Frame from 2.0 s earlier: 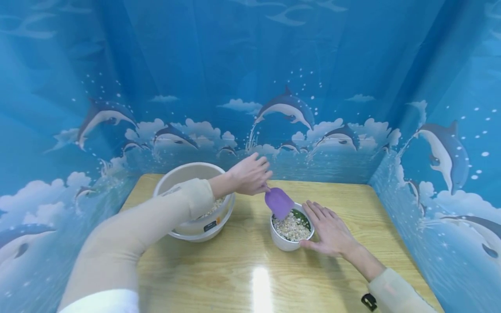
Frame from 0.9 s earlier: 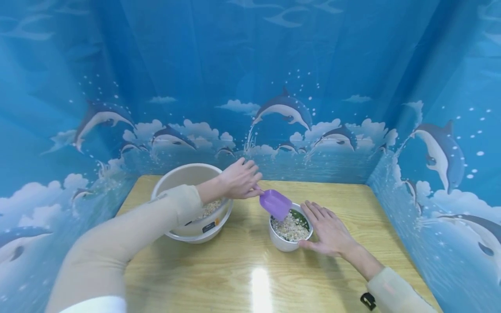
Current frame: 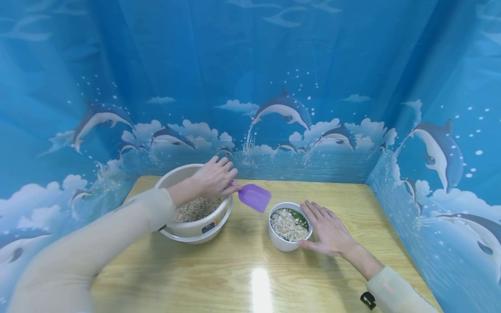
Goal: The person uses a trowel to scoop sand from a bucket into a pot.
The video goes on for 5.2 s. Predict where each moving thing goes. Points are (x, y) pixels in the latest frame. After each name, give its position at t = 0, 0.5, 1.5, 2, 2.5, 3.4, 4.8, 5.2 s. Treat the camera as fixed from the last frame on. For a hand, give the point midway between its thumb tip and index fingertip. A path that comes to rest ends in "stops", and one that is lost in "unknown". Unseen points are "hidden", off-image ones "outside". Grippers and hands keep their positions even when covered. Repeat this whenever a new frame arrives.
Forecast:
purple plastic trowel: (250, 196) (244, 193) (229, 183) (220, 186) (213, 188) (203, 188) (196, 194) (194, 194)
left hand: (234, 184) (226, 182) (209, 176) (201, 179) (193, 182) (185, 180) stops

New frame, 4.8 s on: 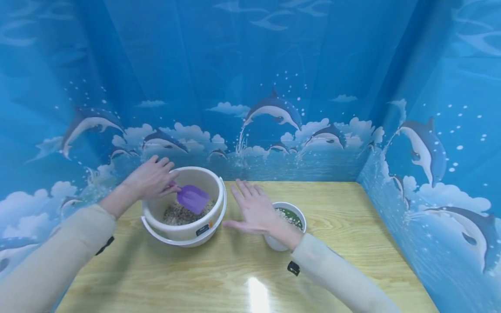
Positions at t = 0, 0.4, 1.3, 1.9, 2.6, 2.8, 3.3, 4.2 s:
purple plastic trowel: (189, 197) (188, 196) (184, 195) (182, 192) (180, 190) (181, 190) (182, 190) (185, 194)
right hand: (226, 203) (215, 201) unknown

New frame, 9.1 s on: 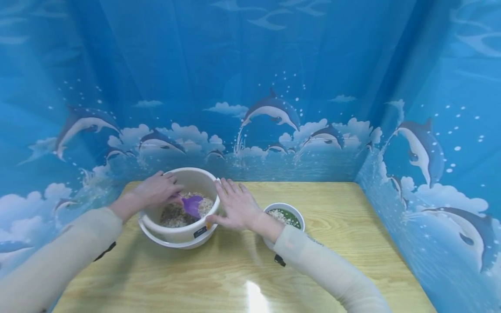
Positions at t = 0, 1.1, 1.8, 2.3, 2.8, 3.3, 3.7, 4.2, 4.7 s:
purple plastic trowel: (190, 204) (190, 202) (188, 200) (187, 198) (186, 198) (187, 196) (187, 196) (189, 194) (190, 192)
left hand: (182, 199) (176, 198) (173, 197) (172, 197) (171, 197) (171, 195) (172, 194) stops
right hand: (210, 199) (210, 198) (211, 198) (211, 198) (210, 198) (211, 199) (216, 196) (230, 195) (247, 200)

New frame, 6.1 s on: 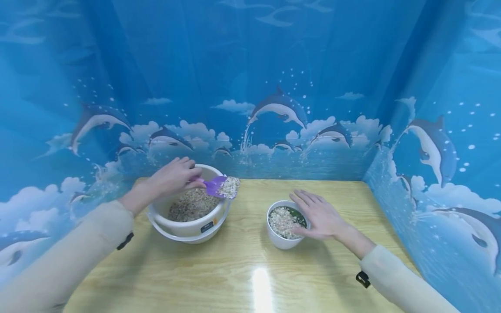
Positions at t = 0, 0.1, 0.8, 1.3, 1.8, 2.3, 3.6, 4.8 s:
purple plastic trowel: (216, 186) (218, 187) (232, 190) (243, 193) (253, 198) (266, 203) (276, 207) (279, 209)
left hand: (198, 185) (199, 185) (215, 187) (225, 190) (236, 192) (250, 196) (264, 198) (270, 199)
right hand: (290, 212) (292, 213) (298, 219) stops

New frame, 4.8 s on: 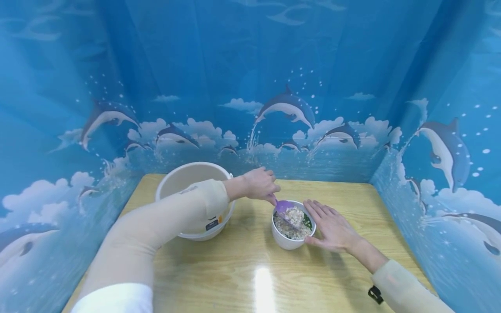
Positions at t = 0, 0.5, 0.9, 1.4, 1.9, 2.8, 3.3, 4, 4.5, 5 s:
left hand: (275, 199) (276, 197) (277, 198) (277, 197) (279, 198) (283, 202) (286, 203) (279, 200) (274, 195) (274, 194)

